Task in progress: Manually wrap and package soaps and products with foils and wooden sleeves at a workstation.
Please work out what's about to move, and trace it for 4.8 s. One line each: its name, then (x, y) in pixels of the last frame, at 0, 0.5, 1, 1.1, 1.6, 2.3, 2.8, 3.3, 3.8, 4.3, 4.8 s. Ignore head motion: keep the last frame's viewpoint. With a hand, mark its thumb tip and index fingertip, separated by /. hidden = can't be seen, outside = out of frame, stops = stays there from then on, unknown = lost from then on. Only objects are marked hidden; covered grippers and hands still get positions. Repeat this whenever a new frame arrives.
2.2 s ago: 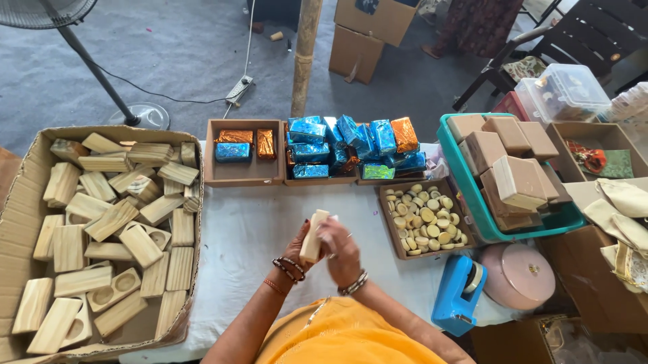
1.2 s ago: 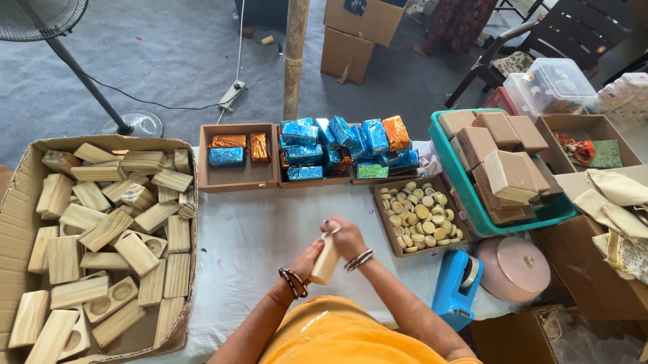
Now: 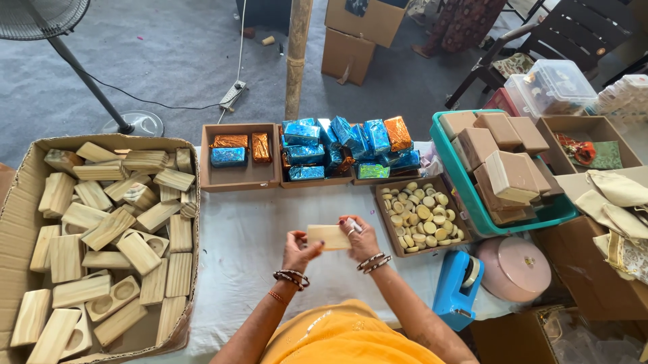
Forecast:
wooden box base with two round recesses: (329, 239) (329, 254) (327, 255) (331, 249) (329, 263) (331, 262) (328, 243) (335, 256) (332, 259) (321, 264) (322, 247)
flat wooden box lid: (329, 237) (327, 252) (327, 253) (331, 247) (330, 261) (331, 260) (328, 241) (335, 254) (332, 257) (321, 262) (324, 245)
small pale pink cloth: (351, 225) (339, 227) (339, 218) (338, 216) (334, 222) (327, 229) (336, 225) (345, 220) (342, 219) hidden hidden
left hand: (318, 239)/(303, 232) (318, 241)/(340, 244) (316, 234)/(331, 235) (318, 237)/(330, 238) (322, 240)/(336, 240) (323, 242)/(335, 241) (318, 235)/(320, 224) (331, 236)/(334, 226) (325, 240)/(327, 230) (310, 230)/(327, 224) (313, 236)/(322, 226)
right hand: (343, 222)/(341, 219) (336, 219)/(335, 216) (325, 224)/(318, 220) (340, 208)/(334, 213) (325, 224)/(323, 223) (332, 218)/(328, 221) (341, 225)/(332, 220) (350, 214)/(347, 201) (343, 215)/(342, 203) (313, 236)/(305, 228) (308, 253)/(302, 247)

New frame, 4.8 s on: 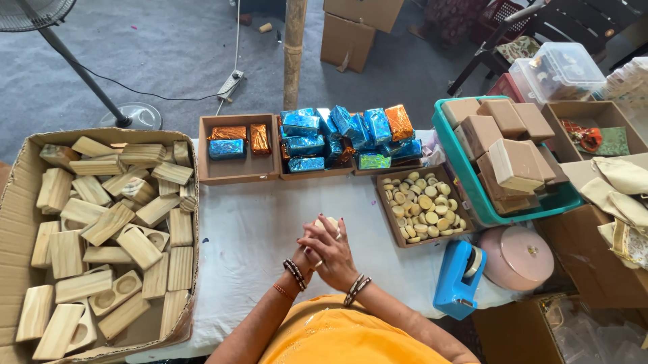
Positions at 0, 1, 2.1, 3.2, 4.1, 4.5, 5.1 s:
wooden box base with two round recesses: (321, 240) (337, 254) (303, 230) (323, 248) (323, 243) (331, 257) (326, 258)
flat wooden box lid: (323, 238) (337, 252) (303, 228) (323, 246) (325, 240) (330, 254) (328, 256)
small pale pink cloth: hidden (354, 212) (326, 230) (346, 225) (335, 230) (341, 221) (329, 232)
left hand: (312, 229)/(321, 219) (341, 255)/(334, 236) (297, 216)/(279, 208) (317, 228)/(324, 225) (317, 232)/(326, 221) (327, 234)/(334, 225) (326, 234)/(332, 228)
right hand: (307, 246)/(300, 240) (342, 210)/(340, 210) (318, 232)/(311, 224) (366, 211)/(344, 208) (309, 255)/(304, 247) (341, 206)/(331, 211) (334, 220)/(326, 224)

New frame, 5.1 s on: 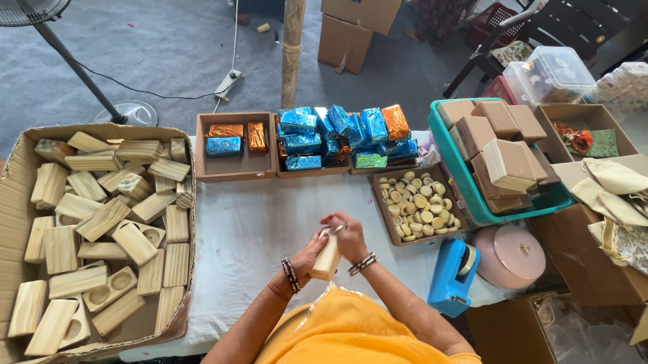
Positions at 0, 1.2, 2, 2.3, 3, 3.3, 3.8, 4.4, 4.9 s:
wooden box base with two round recesses: (325, 257) (328, 250) (317, 236) (331, 248) (328, 226) (340, 239) (331, 246) (328, 250) (319, 256)
flat wooden box lid: (327, 255) (326, 247) (320, 233) (331, 245) (328, 223) (339, 236) (330, 244) (328, 247) (320, 254)
small pale pink cloth: (328, 231) (351, 234) hidden hidden (354, 216) (361, 210) (344, 220) hidden hidden
left hand: (325, 233)/(331, 227) (324, 239)/(331, 236) (311, 223)/(322, 218) (324, 231)/(332, 227) (318, 228)/(304, 214) (332, 247)/(323, 227) (319, 233)/(342, 241) (315, 227)/(339, 241) (315, 228)/(334, 227)
right hand: (333, 218)/(325, 223) (341, 225)/(340, 225) (320, 235)/(319, 227) (341, 212)/(334, 210) (341, 216)/(340, 209) (347, 210)/(346, 207) (332, 216)/(335, 212) (335, 209)/(329, 219) (315, 239)/(304, 230)

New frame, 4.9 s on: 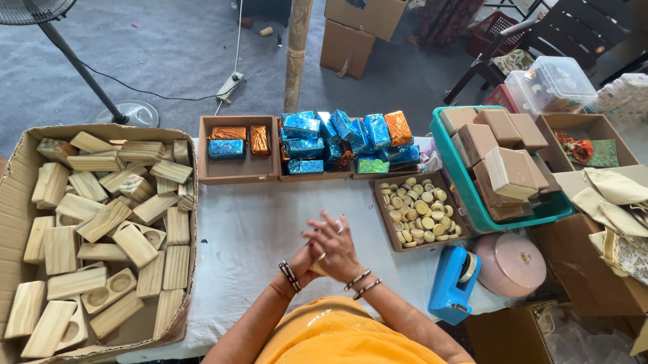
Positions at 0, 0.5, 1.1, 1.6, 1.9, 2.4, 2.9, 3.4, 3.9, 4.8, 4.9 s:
wooden box base with two round recesses: (319, 261) (325, 237) (323, 248) (327, 254) (318, 238) (317, 238) (331, 230) (320, 248) (327, 255) (336, 239) (335, 241)
flat wooden box lid: (320, 259) (327, 235) (324, 244) (330, 252) (320, 236) (320, 236) (330, 226) (322, 246) (329, 252) (335, 237) (334, 239)
small pale pink cloth: hidden hidden (351, 226) (345, 232) (341, 236) (335, 242) (358, 226) hidden hidden (359, 215) (355, 217)
left hand: (316, 233)/(335, 232) (309, 231)/(331, 234) (325, 237)/(333, 237) (324, 237)/(330, 232) (308, 230)/(320, 227) (310, 229)/(314, 220) (317, 234)/(302, 228) (320, 232)/(330, 233) (321, 234)/(330, 229) (333, 251)/(319, 229) (338, 260)/(332, 238)
right hand: (315, 244)/(305, 235) (309, 251)/(309, 235) (357, 212)/(347, 219) (337, 217)/(330, 221) (311, 246)/(310, 234) (342, 222)/(327, 227) (350, 218)/(343, 216) (325, 233)/(331, 210) (335, 213)/(326, 207) (345, 214)/(344, 210) (339, 217)/(340, 214)

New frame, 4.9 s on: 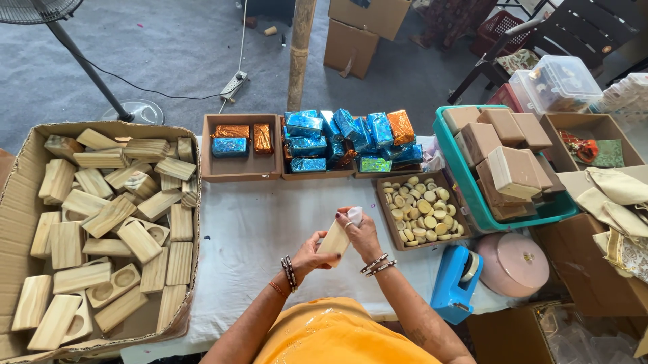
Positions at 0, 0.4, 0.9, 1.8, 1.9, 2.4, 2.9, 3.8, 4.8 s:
wooden box base with two round recesses: (335, 240) (323, 234) (332, 248) (331, 239) (327, 241) (336, 248) (326, 252) (331, 241) (333, 254)
flat wooden box lid: (334, 238) (325, 232) (332, 245) (329, 237) (326, 239) (331, 242) (325, 249) (330, 238) (332, 251)
small pale pink cloth: (354, 215) (322, 248) (346, 218) (344, 215) (333, 225) (353, 221) (336, 239) (352, 213) (342, 227)
left hand: (338, 258)/(332, 236) (315, 225)/(327, 220) (325, 235)/(332, 228) (321, 235)/(327, 233) (322, 233)/(328, 235) (320, 238)/(330, 237) (319, 237)/(327, 225) (329, 252)/(314, 226) (325, 246)/(328, 238)
right hand: (339, 215)/(339, 212) (316, 251)/(308, 234) (350, 210)/(335, 210) (337, 218)/(337, 208) (330, 226)/(329, 210) (351, 217)/(355, 202) (331, 238)/(328, 231) (342, 219)/(340, 216) (356, 218)/(350, 217)

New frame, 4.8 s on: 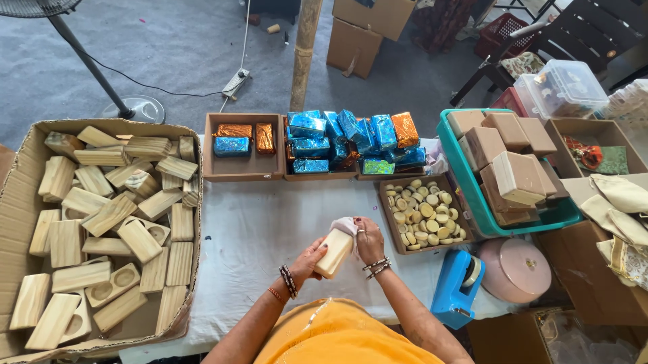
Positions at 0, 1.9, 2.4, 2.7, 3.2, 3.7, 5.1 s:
wooden box base with two round recesses: (334, 255) (307, 261) (309, 263) (307, 263) (316, 258) (331, 246) (338, 254)
flat wooden box lid: (333, 252) (306, 256) (309, 258) (306, 258) (316, 251) (331, 240) (339, 215)
small pale pink cloth: (346, 229) (357, 237) stops
left hand: (327, 247)/(330, 238) (305, 251)/(305, 248) (305, 252)/(307, 250) (302, 252)/(303, 249) (306, 244)/(308, 244) (327, 249)/(318, 231) (327, 259)/(327, 251)

